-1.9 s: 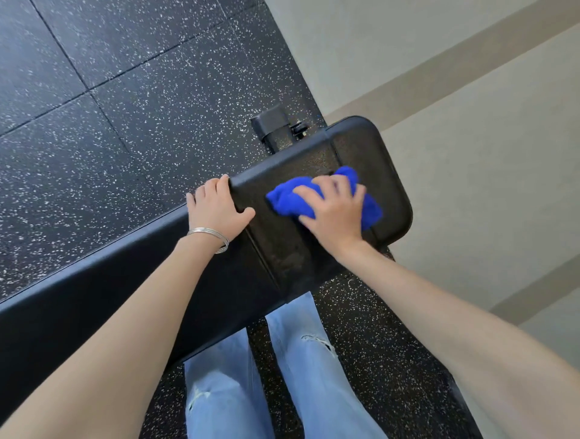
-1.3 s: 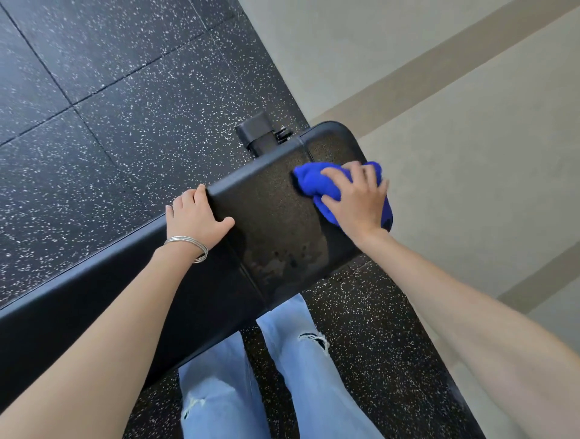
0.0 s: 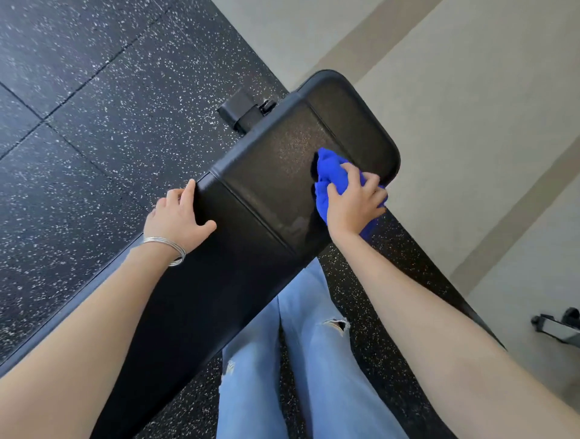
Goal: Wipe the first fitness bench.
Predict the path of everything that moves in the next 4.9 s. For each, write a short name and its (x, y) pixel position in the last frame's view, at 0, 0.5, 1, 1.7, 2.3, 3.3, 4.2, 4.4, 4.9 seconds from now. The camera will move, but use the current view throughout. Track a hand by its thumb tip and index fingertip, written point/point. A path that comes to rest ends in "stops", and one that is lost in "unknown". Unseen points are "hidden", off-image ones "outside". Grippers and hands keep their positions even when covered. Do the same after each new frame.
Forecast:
blue cleaning cloth: (343, 190) (313, 234) (274, 245) (364, 165) (285, 155) (195, 328) (113, 364) (117, 407) (14, 410)
left hand: (211, 220)/(189, 178) (201, 230)/(178, 187) (199, 238)/(170, 199) (203, 234)/(174, 199) (200, 256)/(164, 226) (159, 424)/(107, 419) outside outside outside
right hand: (332, 187)/(343, 169) (310, 231)/(297, 230) (264, 259)/(256, 234) (362, 165)/(364, 142) (278, 160)/(267, 139) (184, 338)/(172, 322) (102, 374)/(86, 355) (109, 420)/(95, 408) outside

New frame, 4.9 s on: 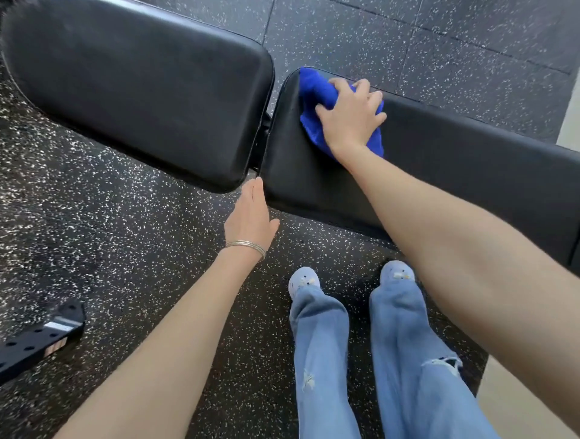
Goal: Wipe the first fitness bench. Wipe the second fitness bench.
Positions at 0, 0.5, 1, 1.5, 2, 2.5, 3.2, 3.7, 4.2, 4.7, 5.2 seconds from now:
blue cleaning cloth: (335, 113) (385, 210) (514, 260) outside outside hidden hidden hidden hidden hidden hidden
left hand: (275, 217)/(256, 176) (296, 234)/(274, 192) (400, 272)/(395, 229) (546, 331)/(541, 282) outside unknown
right hand: (321, 106)/(330, 87) (371, 230)/(369, 211) (494, 274)/(491, 254) outside outside unknown

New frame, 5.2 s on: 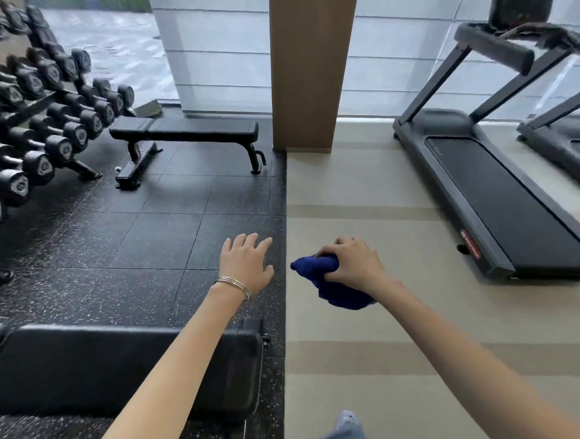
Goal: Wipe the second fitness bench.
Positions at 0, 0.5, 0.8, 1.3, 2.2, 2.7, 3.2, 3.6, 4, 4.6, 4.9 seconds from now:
blue cleaning cloth: (333, 279) (377, 216) (364, 189) (332, 141) (312, 103) (272, 87) (256, 86) (249, 74) (246, 78) (233, 89) (236, 102)
left hand: (273, 261)/(270, 232) (328, 220)/(320, 195) (323, 192)/(314, 173) (304, 143)/(296, 128) (289, 103)/(280, 93) (252, 87)/(244, 78) (236, 85)/(230, 77) (233, 74)/(229, 67) (233, 81)/(230, 75) (223, 92)/(225, 89) (226, 104)/(226, 101)
right hand: (325, 272)/(314, 260) (369, 211)/(357, 204) (356, 185)/(347, 179) (325, 137)/(319, 133) (307, 100)/(301, 99) (267, 85)/(262, 83) (251, 84)/(247, 83) (244, 72)/(241, 71) (243, 77)/(240, 76) (231, 88)/(230, 88) (234, 101)/(234, 101)

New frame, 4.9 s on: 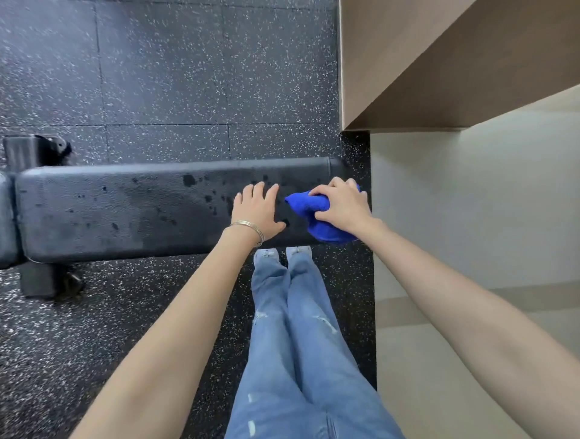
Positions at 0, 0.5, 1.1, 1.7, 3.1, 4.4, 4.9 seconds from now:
blue cleaning cloth: (323, 214) (308, 165) (322, 181) (330, 222) (342, 211) (275, 235) (245, 226)
left hand: (283, 221)/(273, 180) (276, 183)/(269, 153) (287, 184)/(280, 155) (288, 186)/(280, 158) (298, 230)/(300, 198) (207, 245)/(207, 210) (206, 235)/(206, 199)
right hand: (316, 211)/(309, 194) (300, 161)/(303, 151) (312, 185)/(311, 176) (318, 227)/(320, 216) (336, 218)/(340, 204) (266, 245)/(267, 229) (235, 225)/(244, 210)

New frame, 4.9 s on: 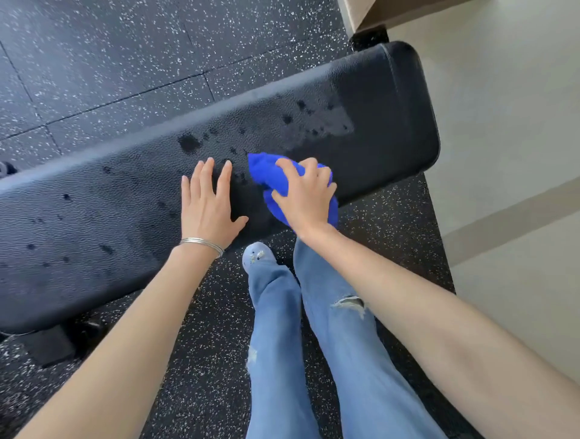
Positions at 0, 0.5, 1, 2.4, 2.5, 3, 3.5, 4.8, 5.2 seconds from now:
blue cleaning cloth: (292, 187) (355, 116) (332, 97) (282, 90) (284, 91) (279, 193) (224, 125) (248, 162) (129, 141)
left hand: (242, 219)/(223, 163) (235, 177)/(202, 104) (229, 178)/(197, 105) (202, 190)/(152, 124) (193, 195)/(145, 128) (168, 227)/(140, 154) (149, 226)/(117, 153) (147, 222)/(113, 153) (92, 234)/(51, 168)
right hand: (278, 190)/(284, 165) (353, 109)/(368, 93) (328, 99)/(329, 75) (272, 80)/(274, 59) (273, 80)/(277, 61) (266, 201)/(268, 181) (206, 121)/(205, 97) (239, 163)/(235, 141) (101, 140)/(108, 118)

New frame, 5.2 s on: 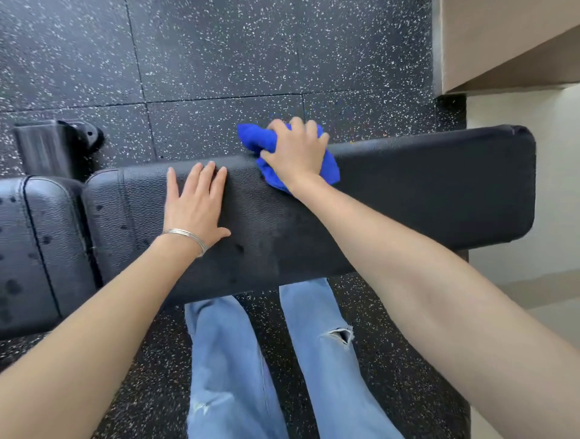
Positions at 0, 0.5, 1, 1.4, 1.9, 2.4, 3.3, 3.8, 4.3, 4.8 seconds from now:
blue cleaning cloth: (286, 156) (327, 145) (296, 197) (243, 205) (296, 182) (318, 249) (354, 266) (222, 290) (151, 280) (236, 238)
left hand: (228, 231)/(218, 164) (175, 239)/(169, 170) (149, 252)/(130, 182) (165, 252)/(141, 182) (166, 254)/(142, 183) (165, 252)/(142, 184) (160, 288)/(165, 225) (112, 291)/(113, 236) (68, 277)/(65, 214) (68, 269)/(46, 193)
right hand: (265, 149)/(275, 131) (316, 129)/(331, 121) (284, 201)/(289, 179) (221, 209)/(232, 186) (288, 170)/(309, 162) (306, 254)/(312, 232) (357, 262)/(376, 256) (217, 291)/(227, 266) (130, 292)/(150, 264) (233, 234)/(256, 224)

